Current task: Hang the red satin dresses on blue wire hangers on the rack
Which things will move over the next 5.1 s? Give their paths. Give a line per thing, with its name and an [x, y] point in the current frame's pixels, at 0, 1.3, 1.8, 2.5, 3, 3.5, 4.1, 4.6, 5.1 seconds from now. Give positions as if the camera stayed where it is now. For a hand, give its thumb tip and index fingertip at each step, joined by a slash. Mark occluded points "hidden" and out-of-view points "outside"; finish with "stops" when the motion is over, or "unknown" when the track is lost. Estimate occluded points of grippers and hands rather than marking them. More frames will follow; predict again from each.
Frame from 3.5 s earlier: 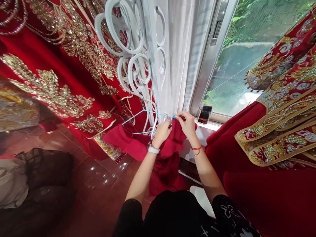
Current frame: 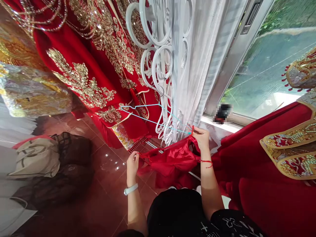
red satin dress: [170, 160] [172, 155] [172, 153] [168, 159] [168, 156] [172, 154] [174, 150] [172, 152] [169, 155]
blue wire hanger: [159, 115] [168, 115] [165, 115] [166, 116] [167, 115] [167, 115] [168, 114] [168, 114] [165, 114]
left hand: [138, 154]/[138, 156] [146, 127]/[146, 124] [147, 166]/[143, 167] [133, 132]/[123, 123] [142, 137]/[142, 129] [145, 126]/[138, 132] [145, 124]/[138, 128] [145, 125]/[138, 131] [142, 144]/[135, 133]
right hand: [188, 131]/[189, 127] [193, 112]/[194, 110] [146, 132]/[141, 130] [148, 134]/[146, 135] [172, 132]/[168, 128] [204, 132]/[205, 138] [208, 111]/[208, 109] [198, 116]/[196, 110] [143, 129]/[141, 127]

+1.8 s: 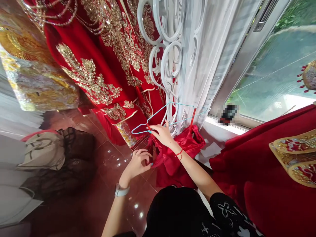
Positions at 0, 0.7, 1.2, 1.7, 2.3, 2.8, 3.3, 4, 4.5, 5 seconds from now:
red satin dress: [175, 153] [171, 158] [171, 155] [175, 153] [178, 149] [176, 152] [173, 154] [170, 153] [175, 151] [178, 148]
left hand: [150, 164]/[146, 165] [138, 130]/[128, 120] [147, 135]/[146, 127] [150, 124]/[142, 130] [149, 122]/[142, 126] [149, 124]/[142, 128] [145, 142]/[139, 131] [154, 127]/[154, 120] [160, 123]/[160, 117] [198, 121]/[196, 122]
right hand: [150, 130]/[145, 128] [153, 133]/[150, 133] [176, 131]/[173, 127] [209, 133]/[209, 138] [215, 112]/[215, 109] [204, 116]/[202, 110] [147, 127]/[146, 125] [152, 130]/[146, 129] [206, 126]/[209, 118] [219, 123]/[216, 124]

